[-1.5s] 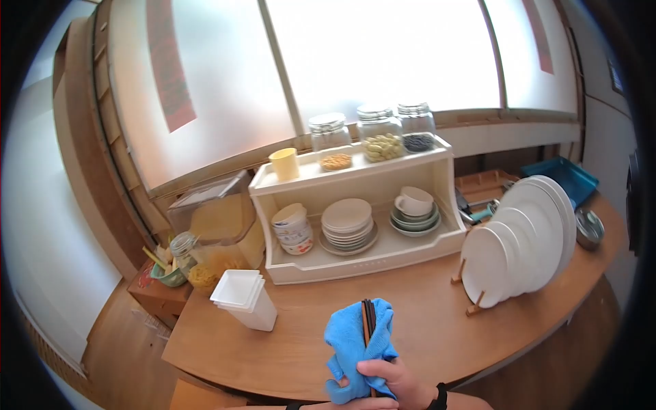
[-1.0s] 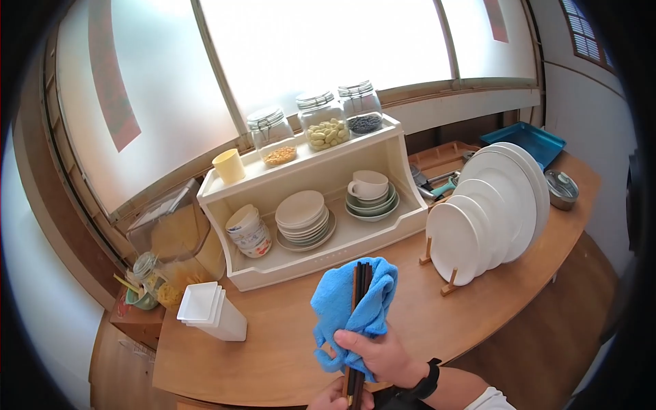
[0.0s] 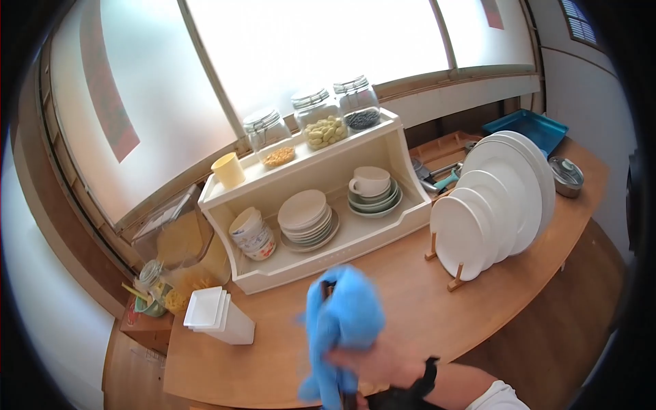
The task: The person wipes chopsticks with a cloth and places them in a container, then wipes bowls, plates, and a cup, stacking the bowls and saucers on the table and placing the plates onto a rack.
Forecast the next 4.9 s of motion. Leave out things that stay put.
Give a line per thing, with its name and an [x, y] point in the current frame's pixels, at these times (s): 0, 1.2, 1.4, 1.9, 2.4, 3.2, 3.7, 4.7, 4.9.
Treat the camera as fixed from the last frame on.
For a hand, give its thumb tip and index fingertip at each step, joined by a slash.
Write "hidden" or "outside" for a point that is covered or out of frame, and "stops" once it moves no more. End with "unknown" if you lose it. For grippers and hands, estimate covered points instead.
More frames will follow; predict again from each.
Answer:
bundle of chopsticks: [338, 343] [368, 359] [380, 372] [375, 360] [367, 363] [353, 368] [343, 365] [351, 348] [359, 377]
blue cloth: [343, 323] [397, 353] [438, 304] [390, 374] [386, 370] [384, 368] [430, 316] [354, 371] [398, 293]
left hand: [367, 408]/[361, 403] outside outside outside outside outside outside outside outside
right hand: [321, 357]/[314, 337] [381, 351]/[362, 346] [446, 301]/[428, 285] [365, 403]/[365, 389] [366, 390]/[366, 352] [362, 375]/[363, 344] [419, 335]/[422, 309] [343, 390]/[339, 366] [412, 281]/[401, 271]

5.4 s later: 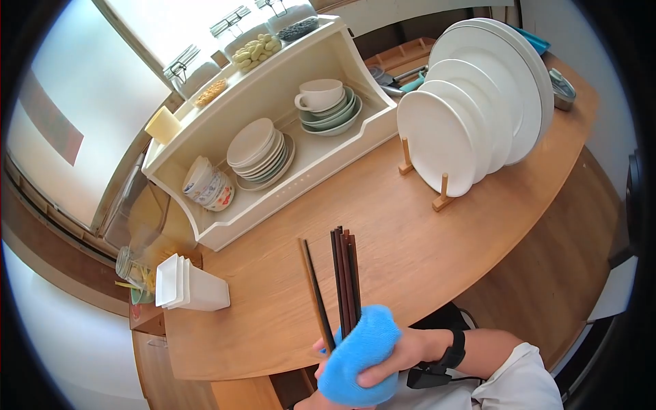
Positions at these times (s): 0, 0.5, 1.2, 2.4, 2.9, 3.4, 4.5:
bundle of chopsticks: [345, 302] [349, 293] [322, 325] [358, 332] [323, 367] [321, 373] [158, 409]
blue cloth: [359, 354] [353, 330] [425, 249] [418, 248] [366, 277] [366, 280] [297, 386]
left hand: [371, 394]/[368, 393] [362, 391]/[366, 393] [346, 391]/[342, 394] [347, 399]/[342, 396] outside outside outside
right hand: [361, 384]/[321, 349] [338, 362]/[334, 318] [449, 233]/[415, 216] [421, 234]/[405, 222] [342, 335]/[336, 331] [345, 335]/[342, 332] [290, 392]/[270, 374]

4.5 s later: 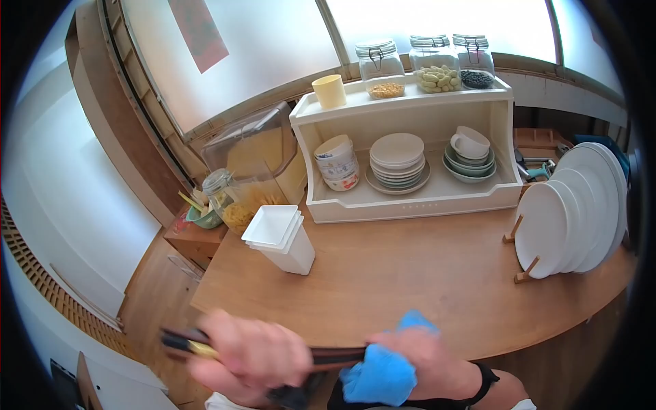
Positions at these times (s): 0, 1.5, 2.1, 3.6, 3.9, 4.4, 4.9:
bundle of chopsticks: [302, 357] [271, 205] stops
blue cloth: [384, 369] [464, 348] [467, 348] [373, 315] [480, 332] [487, 296] [481, 297]
left hand: [185, 368]/[231, 355] [278, 175]/[268, 177] [259, 200]/[253, 196] [253, 225]/[262, 212] [244, 222]/[257, 212] [280, 273]/[259, 238] [355, 168]/[347, 164]
right hand: [371, 373]/[369, 350] [447, 340]/[444, 339] [446, 342]/[445, 340] [353, 318]/[353, 299] [466, 349]/[474, 315] [483, 309]/[500, 265] [409, 223]/[413, 182]

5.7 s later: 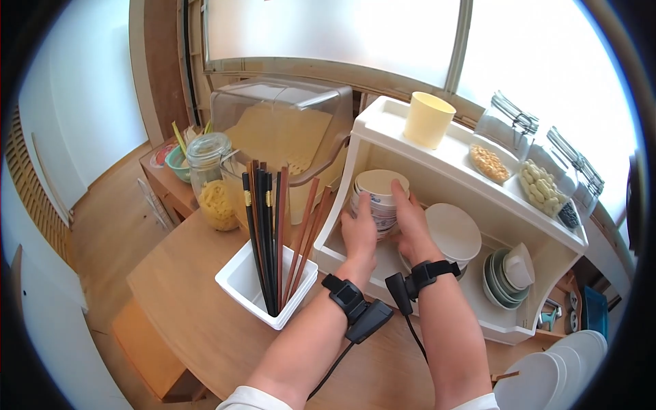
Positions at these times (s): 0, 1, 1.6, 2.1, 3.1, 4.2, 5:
stack of patterned bowls: [378, 212] [409, 235] [417, 354] [414, 364] stops
white bowl with blue motif: [381, 188] [413, 210] [431, 331] [429, 340] [437, 403] outside outside
left hand: [363, 194]/[354, 204] [386, 231]/[370, 223] [404, 361]/[400, 343] [408, 380]/[395, 347] outside/[360, 398] outside outside
right hand: [393, 181]/[400, 189] [408, 241]/[431, 218] [421, 365]/[449, 333] [427, 379]/[448, 345] [493, 406]/[496, 388] outside outside

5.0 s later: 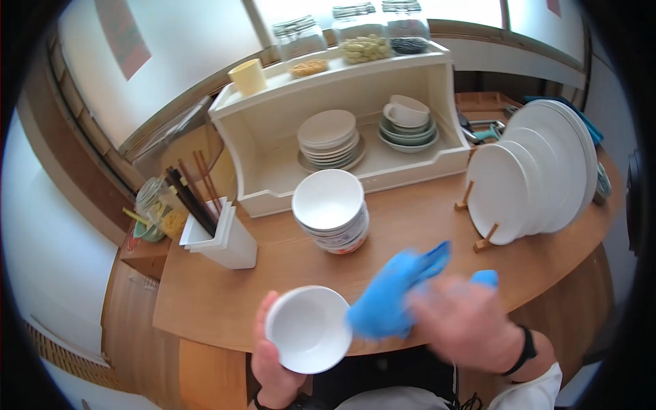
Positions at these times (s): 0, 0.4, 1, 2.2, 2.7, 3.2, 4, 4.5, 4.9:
blue cloth: [398, 292] [356, 299] [373, 337] [420, 316] [411, 340] [408, 333] [406, 352] [415, 340] [404, 358]
white bowl with blue motif: [309, 329] [358, 360] hidden [382, 370] [377, 376] [371, 383] [357, 408] [366, 388] [420, 389]
left hand: [256, 343]/[275, 293] [386, 404]/[344, 343] [352, 392]/[328, 333] [379, 393]/[384, 342] unknown
right hand: [423, 315]/[415, 299] [368, 336]/[373, 279] [388, 379]/[424, 367] [371, 342]/[368, 312] [357, 374]/[352, 345] [340, 382]/[337, 359] [382, 349]/[379, 329] [383, 346]/[383, 331] [357, 366]/[350, 342]

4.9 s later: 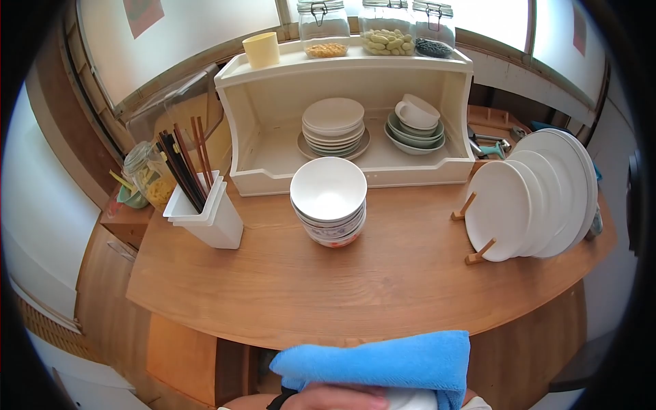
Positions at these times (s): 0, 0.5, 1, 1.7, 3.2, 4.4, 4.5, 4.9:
blue cloth: [390, 364] [370, 351] [374, 333] [361, 330] [403, 339] [395, 331] [387, 319] [406, 335]
white bowl with blue motif: [410, 400] [364, 386] [319, 366] [338, 380] [370, 385] [366, 379] [362, 368] [362, 382]
left hand: [349, 408]/[379, 360] outside/[350, 367] [325, 384]/[304, 347] [338, 394]/[316, 367] [355, 408]/[341, 375] [362, 398]/[342, 368] [360, 387]/[338, 356] [344, 405]/[348, 373]
right hand: [346, 371]/[342, 346] [392, 372]/[410, 343] [345, 359]/[346, 332] [329, 360]/[321, 335] [356, 393]/[335, 352] [358, 355]/[354, 336] [342, 351]/[342, 334] [354, 357]/[344, 325]

